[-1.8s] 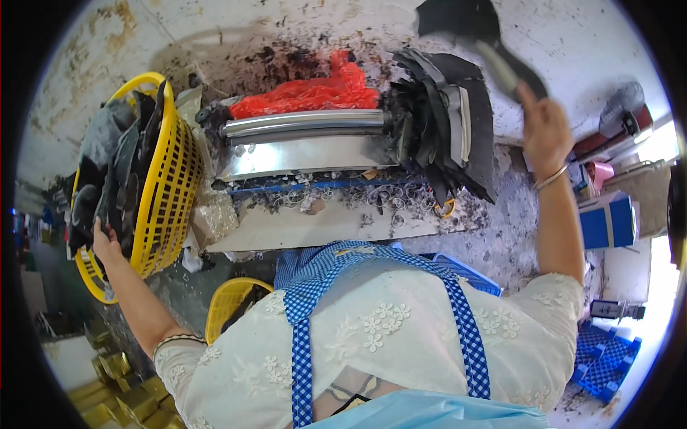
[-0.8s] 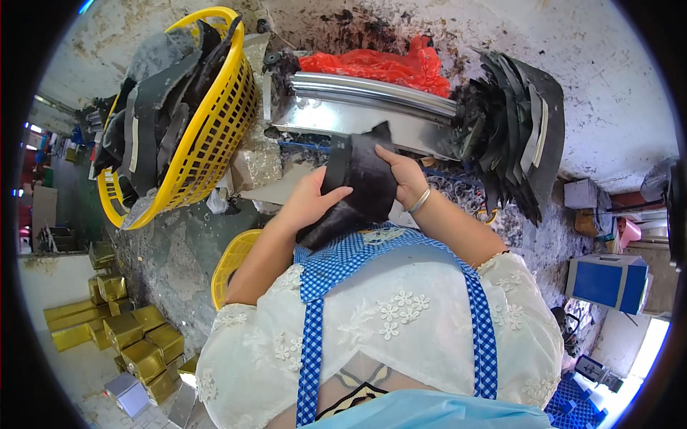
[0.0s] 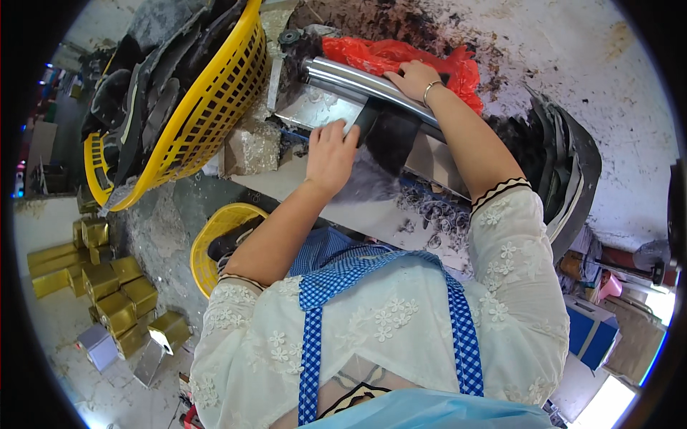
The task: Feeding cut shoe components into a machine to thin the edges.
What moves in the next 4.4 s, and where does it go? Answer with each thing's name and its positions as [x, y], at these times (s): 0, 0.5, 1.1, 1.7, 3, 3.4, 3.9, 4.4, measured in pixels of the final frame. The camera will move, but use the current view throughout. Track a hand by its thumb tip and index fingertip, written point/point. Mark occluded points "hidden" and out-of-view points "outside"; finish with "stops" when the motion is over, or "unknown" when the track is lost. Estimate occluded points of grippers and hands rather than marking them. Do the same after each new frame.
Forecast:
stack of dark boot panels: [554, 172] [554, 172] [554, 172] [554, 172] [258, 160] [262, 325] [234, 270] [227, 253]
black fur-lined boot panel: [384, 150] [387, 116] [403, 129] [582, 172] [230, 153] [289, 331] [244, 283] [232, 265]
left hand: [355, 148]/[351, 128] [397, 152]/[383, 121] [374, 114]/[388, 126] [641, 138]/[644, 103] [163, 323]/[108, 260] [251, 363]/[252, 355] [235, 299]/[246, 304] [261, 264]/[263, 265]
right hand: [389, 72]/[403, 73] [402, 123]/[404, 112] [402, 209]/[401, 189] [577, 247]/[573, 243] [254, 224]/[222, 174] [239, 341]/[233, 330] [222, 248]/[219, 232] [302, 240]/[302, 222]

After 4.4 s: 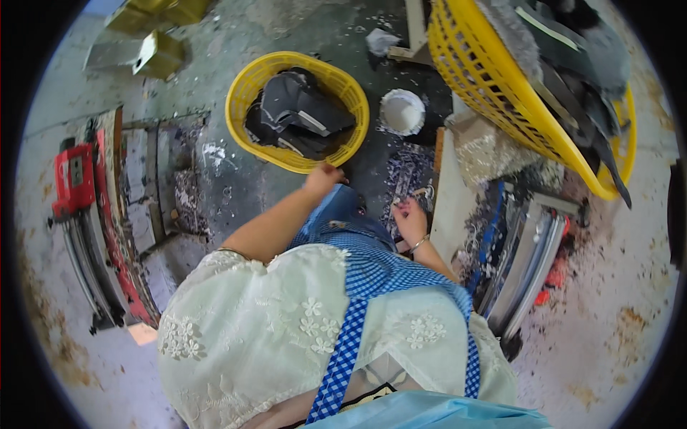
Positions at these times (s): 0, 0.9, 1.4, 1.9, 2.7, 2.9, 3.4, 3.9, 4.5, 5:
black fur-lined boot panel: [381, 42] [381, 42] [373, 43] [310, 87] [480, 278] [487, 270] [489, 266] [493, 271] [486, 272] [497, 265]
left hand: [341, 168]/[334, 167] [247, 262]/[245, 263] [245, 254]/[240, 257] [304, 118]/[298, 63] [489, 280]/[494, 268] [499, 274]/[505, 261] [496, 260]/[503, 243] [494, 264]/[505, 251] [491, 266]/[506, 256] [508, 263]/[522, 260]
right hand: [391, 209]/[403, 200] [375, 77]/[376, 70] [369, 59]/[375, 54] [332, 127]/[341, 114] [484, 339]/[490, 340] [490, 330]/[496, 332] [539, 268]/[541, 267] [500, 283]/[509, 281] [495, 284]/[507, 277] [540, 246]/[532, 248]

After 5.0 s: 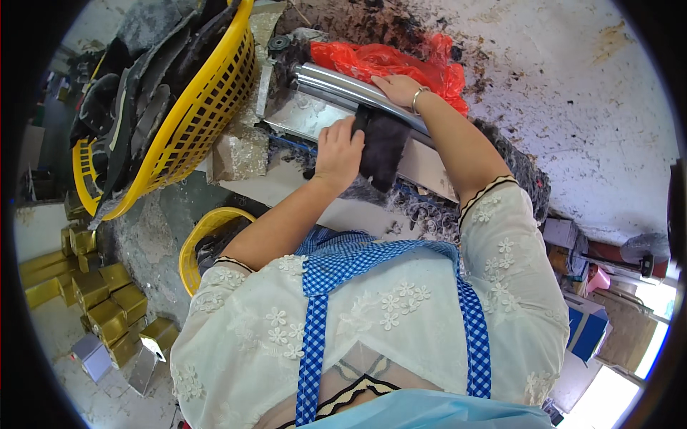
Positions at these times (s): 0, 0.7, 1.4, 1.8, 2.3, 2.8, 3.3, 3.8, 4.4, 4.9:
black fur-lined boot panel: [380, 148] [382, 122] [456, 96] [575, 154] [516, 198] stops
black fur-lined boot panel: hidden [125, 113] [125, 113] [127, 95] [164, 139] [365, 199] [374, 160] [381, 154] [392, 128] [475, 92]
left hand: [362, 145]/[362, 125] [392, 164]/[376, 131] [179, 99]/[164, 89] [120, 160]/[107, 151] [174, 219]/[191, 158] [350, 227]/[356, 195] [353, 165]/[344, 141] [374, 170]/[372, 140] [389, 190]/[385, 156] [113, 125]/[99, 130]
right hand: [373, 81]/[382, 87] [401, 136]/[401, 123] [521, 106]/[530, 96] [575, 220]/[582, 204] [388, 246]/[446, 176] [388, 166]/[382, 155] [407, 98]/[424, 92] [397, 102]/[404, 96] [400, 176]/[396, 154] [544, 103]/[546, 93]

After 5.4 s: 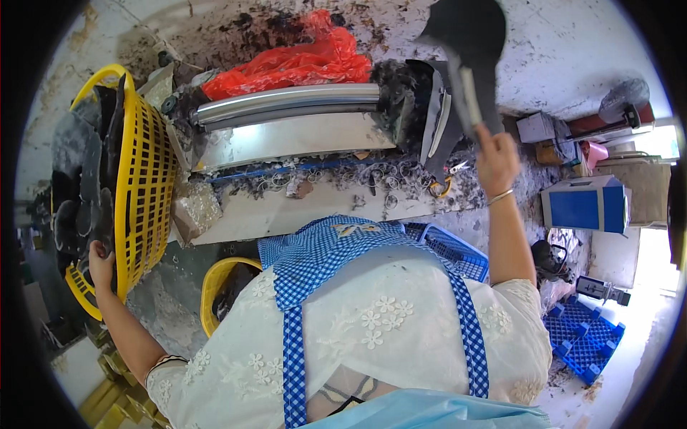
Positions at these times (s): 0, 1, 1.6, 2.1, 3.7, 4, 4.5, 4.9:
black fur-lined boot panel: [470, 64] [452, 111] stops
black fur-lined boot panel: [97, 220] [255, 193] [285, 189] [289, 175] [285, 168] [227, 228] [261, 220] [253, 223]
left hand: [110, 250]/[102, 244] [276, 215]/[266, 207] [284, 215]/[278, 208] [289, 215]/[266, 194] [266, 136]/[266, 129] [236, 235]/[226, 230] [141, 255]/[141, 246] [111, 189]/[85, 178]
right hand: [484, 146]/[479, 127] [239, 133]/[228, 128] [293, 166]/[289, 165] [284, 86]/[300, 83] [307, 260]/[311, 245] [308, 234]/[312, 221] [334, 201]/[328, 186] [326, 200]/[320, 188]

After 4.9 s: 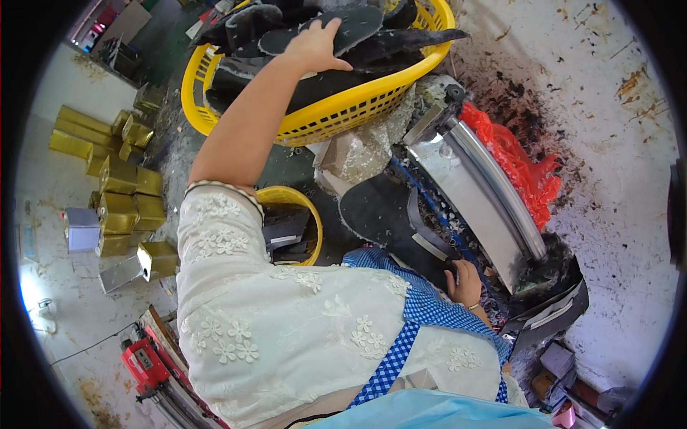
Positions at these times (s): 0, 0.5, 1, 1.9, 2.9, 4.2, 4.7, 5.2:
black fur-lined boot panel: [327, 32] [351, 81] [406, 246] [446, 227] [551, 169] [558, 310] [569, 304] [567, 319]
black fur-lined boot panel: hidden hidden hidden hidden hidden outside outside [462, 243]
left hand: [344, 60]/[336, 23] [345, 133]/[318, 102] [320, 207]/[366, 206] [423, 249]/[422, 239] [393, 224]/[389, 220] [353, 88]/[349, 83] outside [431, 222]/[424, 213]
right hand: [448, 272]/[456, 262] [431, 234]/[432, 191] [454, 241]/[456, 226] [506, 175]/[517, 174] [573, 186]/[578, 177] [563, 354]/[572, 342] [560, 320]/[570, 310] [485, 236]/[480, 220]

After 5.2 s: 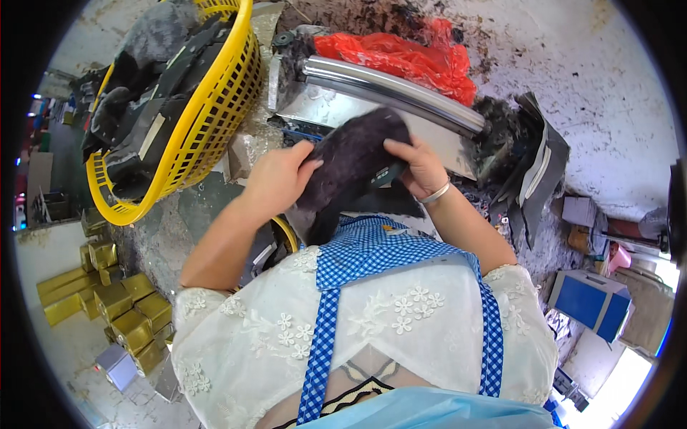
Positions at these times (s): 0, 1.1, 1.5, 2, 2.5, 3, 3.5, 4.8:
black fur-lined boot panel: [349, 166] [373, 162] [387, 136] [398, 112] [418, 156] [369, 121] [334, 181] [338, 188]
left hand: [321, 165]/[310, 161] [347, 181]/[349, 151] [403, 174]/[414, 147] [349, 143]/[357, 115] [373, 75]/[382, 78] [272, 92]/[259, 62] [293, 204]/[291, 210] [147, 88]/[138, 79]
right hand: [392, 143]/[382, 132] [391, 69]/[407, 69] [412, 101]/[414, 90] [455, 128]/[445, 118] [448, 246]/[437, 221] [475, 227]/[467, 205] [421, 202]/[409, 193] [437, 218]/[440, 205]

